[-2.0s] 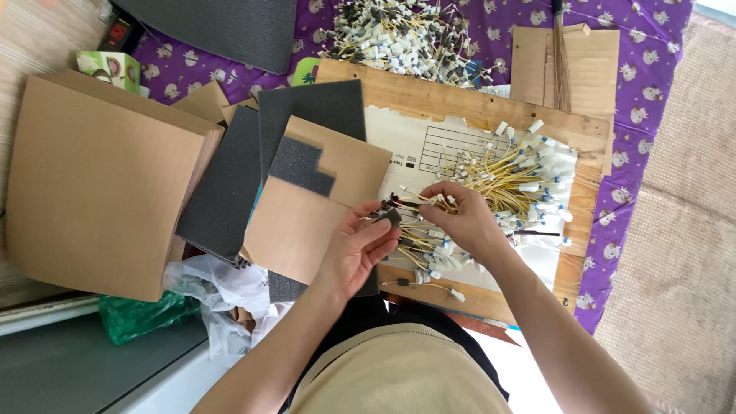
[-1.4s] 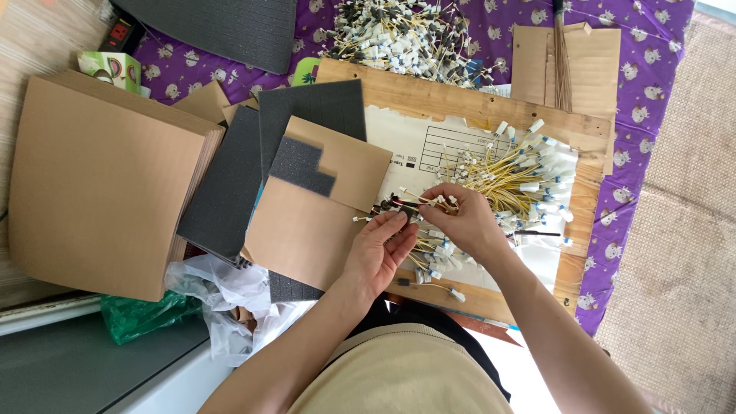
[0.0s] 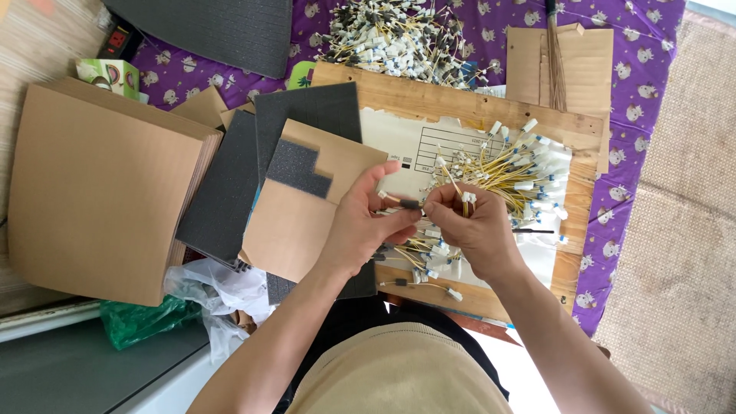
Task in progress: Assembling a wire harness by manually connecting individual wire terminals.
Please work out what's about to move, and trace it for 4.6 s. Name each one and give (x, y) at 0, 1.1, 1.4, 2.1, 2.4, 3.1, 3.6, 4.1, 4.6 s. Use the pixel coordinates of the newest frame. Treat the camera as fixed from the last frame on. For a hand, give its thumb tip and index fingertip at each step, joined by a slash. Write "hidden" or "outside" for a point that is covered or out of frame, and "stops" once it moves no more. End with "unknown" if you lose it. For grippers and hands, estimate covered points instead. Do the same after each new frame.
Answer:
small dark foam pad: (321, 186) (321, 186) (321, 186) hidden hidden (393, 220) (396, 220) (401, 214) (408, 198)
yellow wire with white connectors: (423, 209) (410, 224) (415, 228) hidden hidden hidden hidden hidden hidden
left hand: (419, 218)/(399, 168) (400, 225)/(397, 218) (393, 229)/(396, 218) (326, 205)/(336, 178) (333, 218)/(313, 213) (387, 230)/(380, 204) (401, 213)/(394, 215) (407, 204)/(402, 222) (375, 178)/(409, 191)
right hand: (422, 206)/(427, 206) (506, 167)/(491, 157) (423, 208)/(410, 192) (424, 215)/(414, 206) (420, 216)/(416, 206) (420, 218)/(417, 206) (423, 219)/(417, 206) (422, 220)/(418, 202) (424, 215)/(425, 214)

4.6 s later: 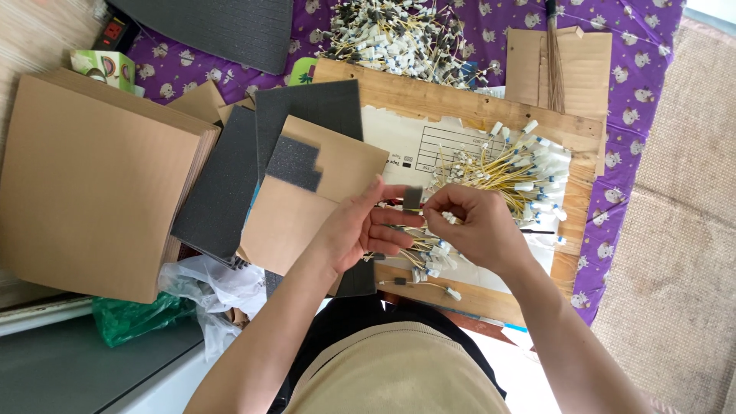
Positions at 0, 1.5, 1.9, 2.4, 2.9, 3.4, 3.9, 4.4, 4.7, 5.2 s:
small dark foam pad: (309, 156) (309, 156) (309, 156) (309, 156) (309, 158) (294, 157) (384, 217) (400, 215) (404, 215) (403, 201)
yellow wire with white connectors: (425, 213) (412, 227) (417, 236) hidden hidden hidden hidden hidden hidden hidden
yellow wire with white connectors: hidden hidden hidden (433, 198) (431, 204) (432, 205) (432, 203) (434, 205) (432, 205) (457, 214)
left hand: (379, 178)/(413, 192) (404, 229)/(401, 213) (433, 226)/(442, 214) (381, 191)/(381, 193) (302, 171)/(314, 158) (302, 176)/(285, 155) (378, 223)/(377, 213) (397, 218)/(394, 218) (406, 205)/(397, 211) (378, 192)/(411, 202)
right hand: (428, 217)/(429, 215) (469, 178)/(458, 170) (419, 238)/(413, 237) (404, 211)/(405, 205) (413, 214)/(415, 206) (415, 217)/(411, 210) (417, 216)/(410, 210) (416, 218)/(409, 209) (420, 217)/(412, 210) (422, 221)/(422, 220)

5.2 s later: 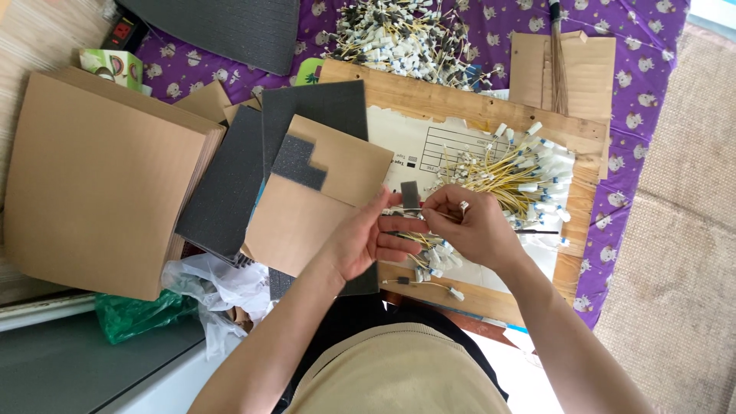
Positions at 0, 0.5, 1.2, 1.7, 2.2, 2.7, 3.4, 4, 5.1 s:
small dark foam pad: (409, 195) (412, 211) (414, 221) (419, 234) hidden hidden hidden hidden hidden
small dark foam pad: (315, 179) (315, 179) (315, 179) (315, 179) (315, 179) (315, 179) (317, 182) (362, 189) (408, 210)
yellow wire with white connectors: (424, 212) (427, 214) (429, 222) (437, 237) (420, 227) hidden hidden hidden hidden
yellow wire with white connectors: (462, 210) (467, 218) (460, 211) hidden hidden hidden hidden (423, 204) (425, 205)
left hand: (384, 189)/(416, 200) (416, 223)/(407, 185) (417, 240)/(406, 173) (420, 237)/(440, 205) (407, 232)/(416, 219) (396, 228)/(403, 223) (321, 194)/(315, 185) (357, 208)/(349, 200) (409, 203)/(402, 212)
right hand: (427, 218)/(427, 216) (430, 218)/(426, 218) (426, 224)/(426, 242) (436, 232)/(435, 247) (468, 200)/(447, 174) (418, 200)/(415, 183) (417, 211)/(415, 190) (420, 210)/(420, 203) (426, 211)/(423, 202)

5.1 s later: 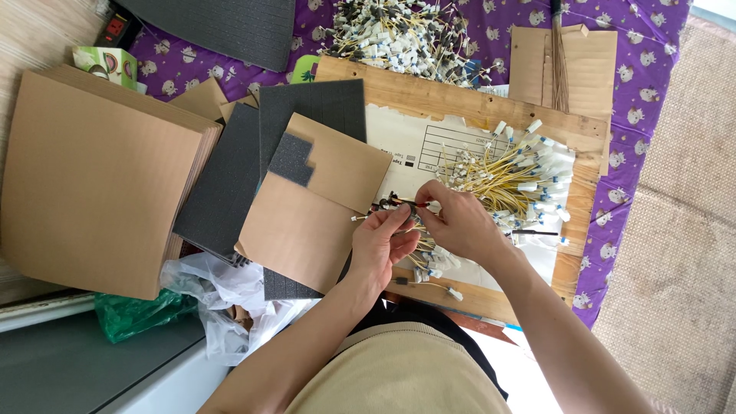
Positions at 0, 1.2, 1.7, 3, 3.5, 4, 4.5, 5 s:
small dark foam pad: (301, 175) (301, 175) (301, 175) (301, 175) (301, 175) (302, 177) (305, 179) (396, 211)
yellow wire with white connectors: (423, 208) (431, 212) (428, 223) hidden hidden hidden hidden hidden
bunch of yellow wires: hidden hidden hidden (525, 163) (476, 190) (444, 201) (441, 207) (446, 200)
left hand: (407, 206)/(400, 215) (418, 214)/(404, 186) (400, 221)/(397, 172) (363, 210)/(370, 201) (295, 180)/(309, 154) (307, 194)/(303, 187) (301, 202)/(302, 192) (394, 222)/(387, 212)
right hand: (424, 214)/(422, 204) (435, 214)/(429, 210) (425, 222)/(430, 229) (518, 162)/(510, 165) (444, 197)/(442, 197) (415, 206)/(415, 200) (413, 209)/(413, 202) (420, 204)/(423, 203)

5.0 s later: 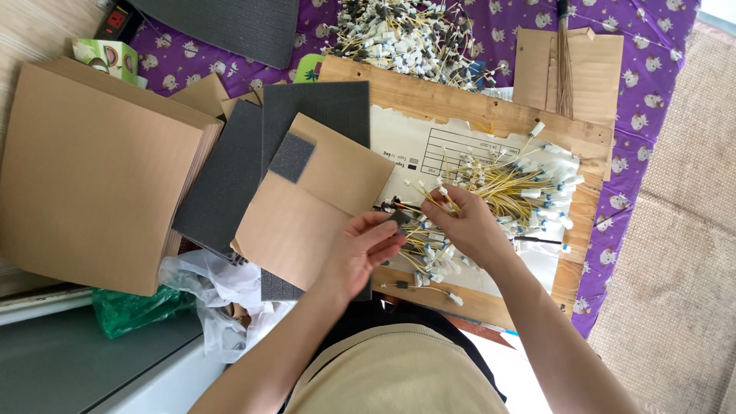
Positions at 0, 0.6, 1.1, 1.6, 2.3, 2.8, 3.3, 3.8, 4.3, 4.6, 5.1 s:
small dark foam pad: (399, 219) (409, 223) (414, 218) (421, 206) (420, 216) (418, 217) (418, 220) (413, 232) stops
yellow wire with white connectors: (428, 209) (428, 214) (427, 218) (434, 221) (432, 220) (431, 221) (431, 222) (427, 231) stops
bunch of yellow wires: (449, 207) (452, 211) (457, 211) (469, 217) (468, 219) (467, 222) (470, 224) (470, 229) stops
left hand: (395, 228)/(389, 217) (409, 216)/(402, 221) (409, 223)/(413, 249) (394, 191)/(419, 203) (420, 228)/(407, 187) (413, 220)/(407, 189) (397, 205)/(404, 189) (395, 222)/(409, 211) (400, 228)/(407, 207) (406, 225)/(402, 193) (408, 225)/(404, 189)
right hand: (423, 211)/(426, 210) (421, 214)/(424, 209) (426, 215)/(429, 206) (432, 224)/(437, 214) (426, 219)/(432, 213) (431, 223)/(439, 214) (431, 231)/(438, 220) (429, 237)/(435, 225) (420, 245)/(424, 234) stops

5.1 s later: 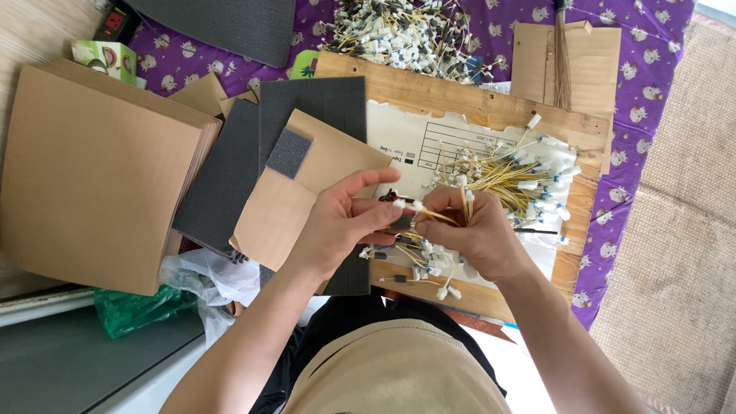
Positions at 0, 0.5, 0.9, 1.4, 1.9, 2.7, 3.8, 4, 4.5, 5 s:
yellow wire with white connectors: (417, 223) (421, 221) (418, 221) (418, 218) (415, 223) (411, 237) (401, 240) hidden hidden hidden
bunch of yellow wires: (460, 220) (462, 218) (460, 216) (451, 214) (448, 222) (488, 211) (482, 213) (459, 209) (460, 199) (431, 197)
left hand: (400, 213)/(397, 178) (405, 208)/(399, 168) (413, 223)/(420, 187) (408, 221)/(397, 185) (410, 223)/(398, 190) (416, 246)/(411, 219) (362, 232)/(367, 227) (351, 224)/(353, 222) (367, 198)/(367, 196) (292, 166)/(303, 142)
right hand: (419, 232)/(422, 219) (416, 225)/(423, 217) (416, 220)/(421, 217) (425, 205)/(414, 203) (427, 209)/(420, 214) (480, 190)/(470, 188) (468, 195)/(455, 197) (433, 209)/(435, 201) (442, 188)/(442, 184) (406, 193)/(404, 187)

